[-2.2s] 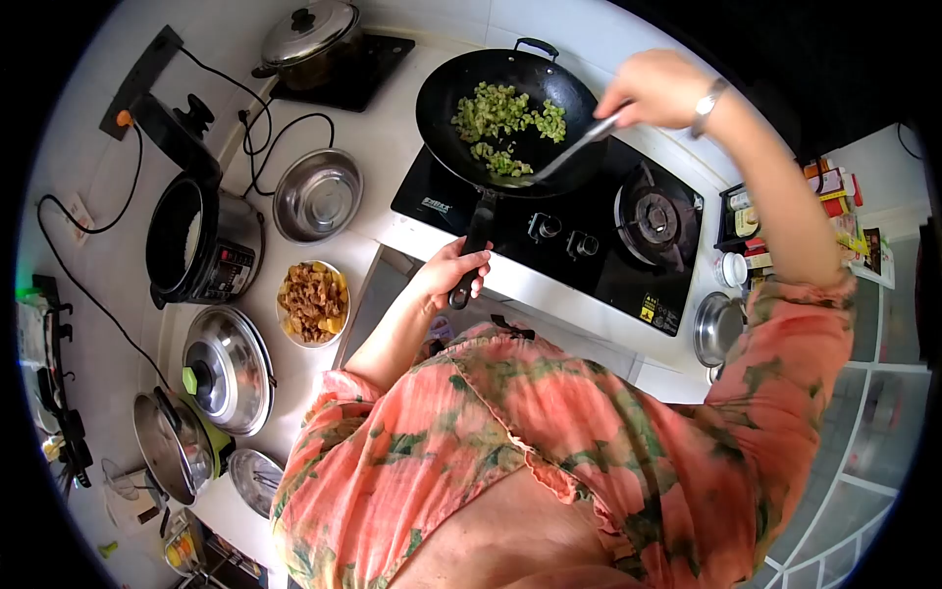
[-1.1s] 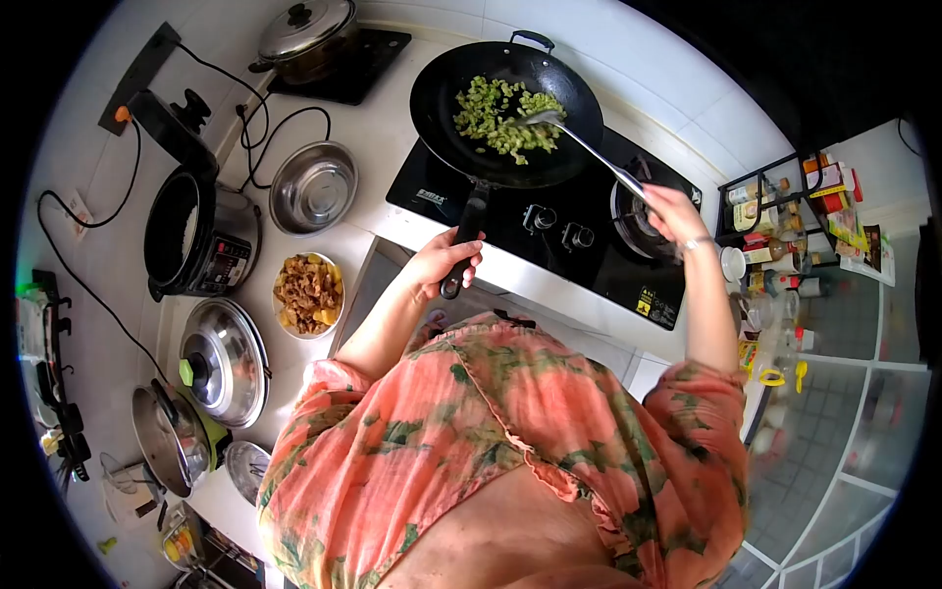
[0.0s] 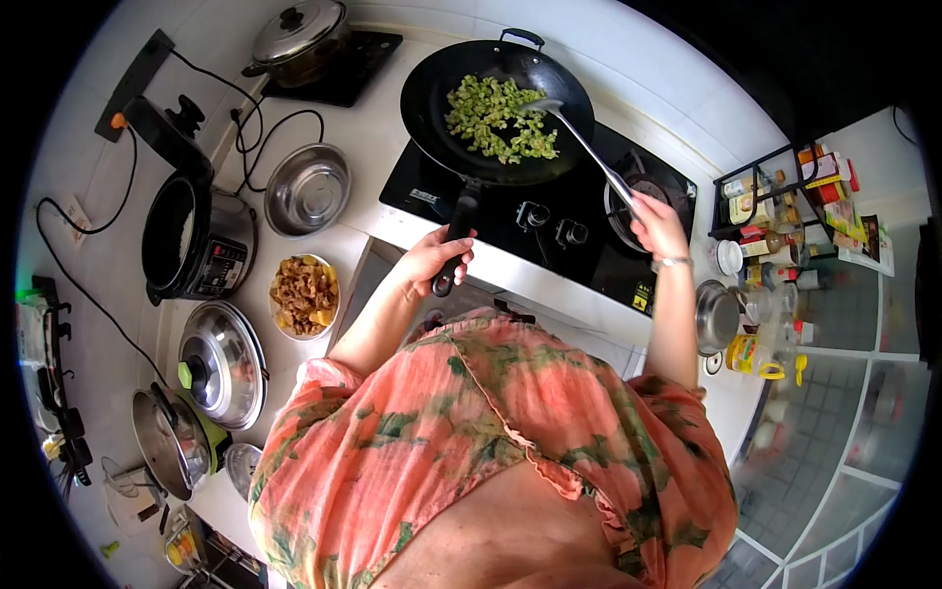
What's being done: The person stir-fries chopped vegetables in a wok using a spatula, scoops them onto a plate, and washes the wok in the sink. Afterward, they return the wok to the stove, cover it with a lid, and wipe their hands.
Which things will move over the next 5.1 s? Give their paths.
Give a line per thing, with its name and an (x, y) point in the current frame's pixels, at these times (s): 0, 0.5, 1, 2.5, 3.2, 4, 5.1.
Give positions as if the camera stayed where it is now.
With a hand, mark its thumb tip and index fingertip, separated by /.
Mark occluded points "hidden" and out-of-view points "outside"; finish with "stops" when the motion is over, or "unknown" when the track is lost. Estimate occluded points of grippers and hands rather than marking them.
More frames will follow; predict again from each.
metal spatula: (589, 149) (596, 176) (610, 138) (545, 146) (607, 143) (533, 73) (477, 98)
right hand: (634, 197)/(627, 189) (654, 227)/(646, 217) (664, 179)/(664, 165) (612, 168)/(609, 167) (689, 117)/(677, 100) (579, 68)/(574, 58) (532, 86)/(538, 87)

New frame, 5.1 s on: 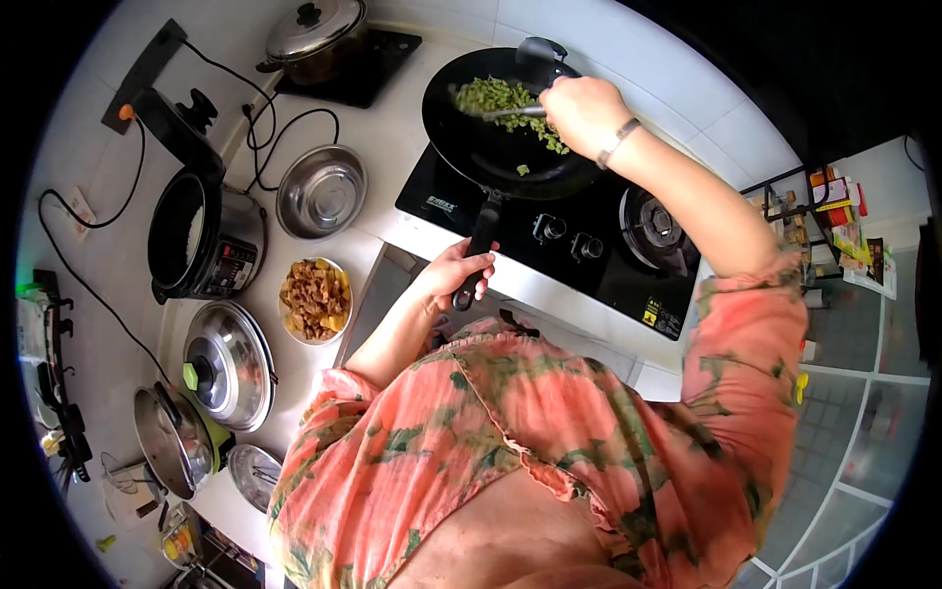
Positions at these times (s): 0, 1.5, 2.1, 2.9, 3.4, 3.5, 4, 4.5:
metal spatula: (508, 112) (614, 136) (616, 173) (567, 142) (558, 102) (557, 119) (597, 140) (611, 133)
right hand: (564, 104)/(569, 105) (665, 166)/(653, 158) (673, 205)/(663, 195) (636, 143)/(621, 135) (623, 111)/(615, 100) (625, 130)/(616, 118) (657, 167)/(648, 160) (683, 169)/(679, 160)

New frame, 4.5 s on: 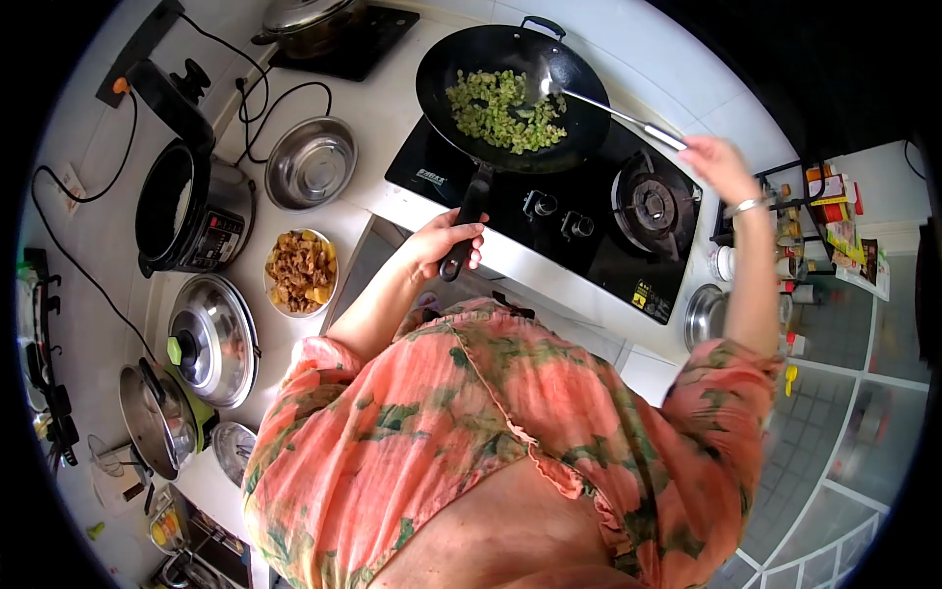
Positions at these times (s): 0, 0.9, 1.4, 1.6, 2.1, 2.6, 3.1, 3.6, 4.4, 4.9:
metal spatula: (606, 109) (570, 88) (585, 87) (558, 115) (596, 43) (636, 103) (612, 124) (593, 96) (576, 121) (572, 108)
left hand: (482, 221)/(487, 215) (483, 221)/(484, 217) (481, 220)/(486, 215) (482, 221)/(487, 215) (482, 221)/(487, 214) (482, 228)/(467, 208) (484, 233)/(466, 207) (484, 234)/(466, 207) (479, 231)/(465, 205) (439, 201)/(435, 186)
right hand: (678, 148)/(674, 140) (640, 70)/(621, 55) (655, 53)/(635, 38) (614, 82)/(597, 71) (649, 41)/(643, 30) (671, 52)/(665, 48) (669, 69)/(648, 59) (652, 112)/(645, 110) (646, 154)/(637, 142) (618, 156)/(614, 143)

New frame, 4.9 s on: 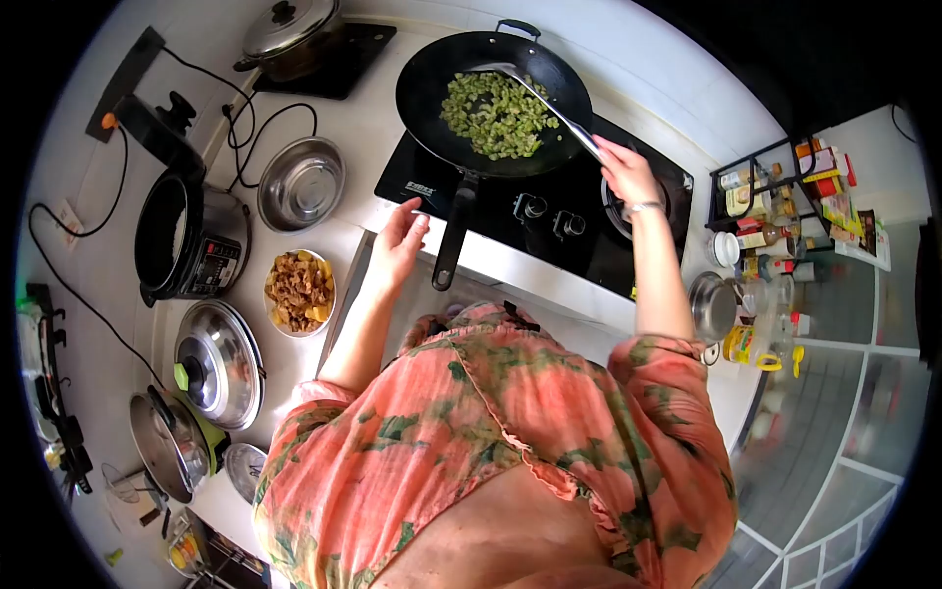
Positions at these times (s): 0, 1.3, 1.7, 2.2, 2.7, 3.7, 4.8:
metal spatula: (549, 107) (555, 185) stops
grey cabinet door: hidden (647, 351) (670, 400) (678, 396) stops
left hand: (424, 213)/(421, 197) (629, 359)/(622, 362) (634, 339)/(630, 342) (655, 342)/(669, 343) (658, 341)/(668, 343) (655, 345)/(666, 341) (555, 371)/(556, 358)
right hand: (600, 151)/(595, 138) (695, 379)/(677, 364) (690, 413)/(705, 413) unknown

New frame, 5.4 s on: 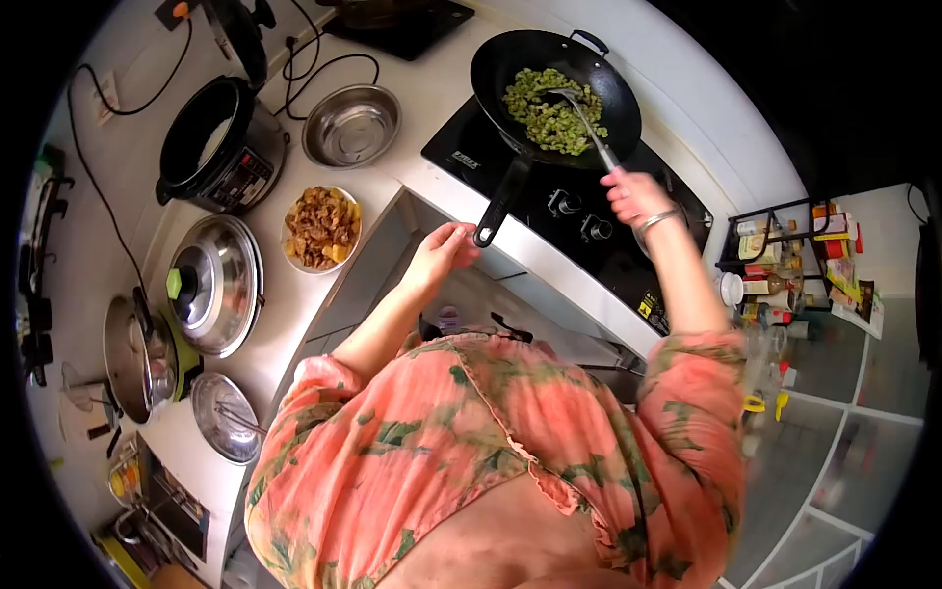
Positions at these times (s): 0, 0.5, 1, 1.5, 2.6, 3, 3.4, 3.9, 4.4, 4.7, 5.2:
metal spatula: (589, 128) (590, 93) (617, 92) (632, 81) (597, 165) (615, 171) stops
white plate: hidden hidden hidden hidden hidden hidden hidden hidden hidden (300, 408) (296, 459)
pull-out dish rack drawer: hidden (306, 396) (306, 396) (306, 396) (306, 396) (293, 418) (272, 433) (313, 466) (313, 474) (308, 470) (255, 509)
left hand: (461, 224)/(473, 226) (438, 222)/(450, 224) (459, 214)/(470, 213) (456, 233)/(466, 231) (374, 358)/(381, 355) (260, 447)/(258, 441) (262, 454)/(261, 447) (328, 500)/(328, 497) (334, 504)/(335, 501) (320, 496)/(322, 492) (284, 481)/(288, 463)
right hand: (615, 166)/(608, 179) (648, 82)/(632, 74) (676, 74)/(659, 72) (694, 51)/(674, 47) (620, 187)/(621, 170) (427, 350)/(425, 353) (304, 466)/(302, 461) (306, 376)/(317, 374) (309, 356)/(314, 351) (313, 404)/(315, 401) (325, 462)/(331, 466)

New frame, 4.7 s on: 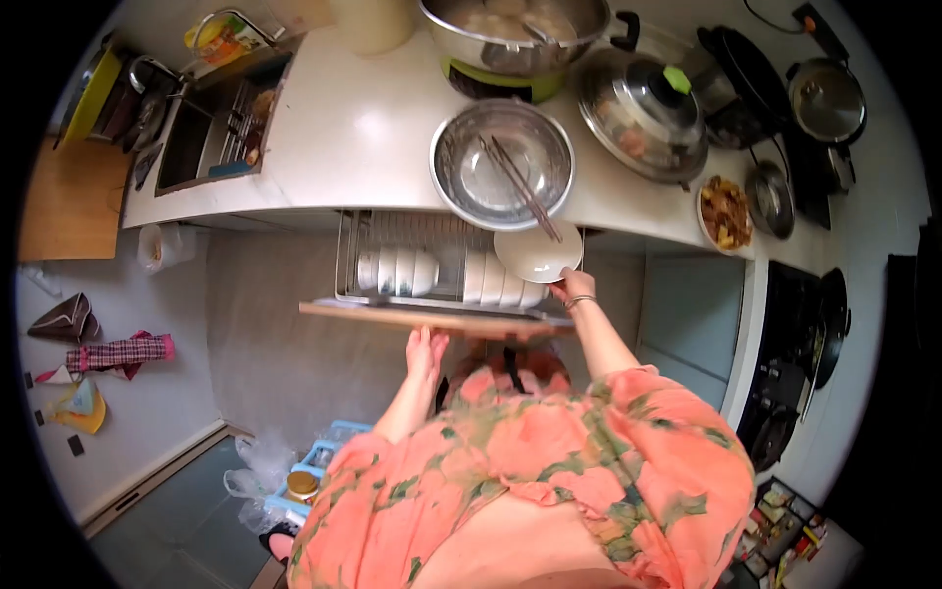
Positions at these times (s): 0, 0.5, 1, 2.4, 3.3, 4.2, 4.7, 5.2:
metal spatula: (811, 386) (811, 386) (811, 386) (844, 397) (844, 371) (848, 391) (843, 376) (830, 345)
white plate: (539, 250) (619, 308) outside (841, 283) (848, 293) (846, 297) (843, 267) (845, 269)
pull-out dish rack drawer: (442, 287) (449, 265) (449, 265) hidden hidden hidden hidden hidden
left hand: (424, 320)/(429, 319) (574, 305)/(577, 292) (587, 54)/(603, 44) (837, 273)/(834, 265) (844, 290)/(846, 275) (839, 296)/(842, 283) (837, 268)/(835, 255) (839, 268)/(839, 257)
right hand: (561, 266)/(558, 265) (645, 345)/(638, 352) (775, 368)/(783, 362) (863, 414)/(861, 412) (842, 407)/(848, 400) (864, 415)/(862, 412) (860, 406)/(860, 396) (830, 383)/(834, 376)

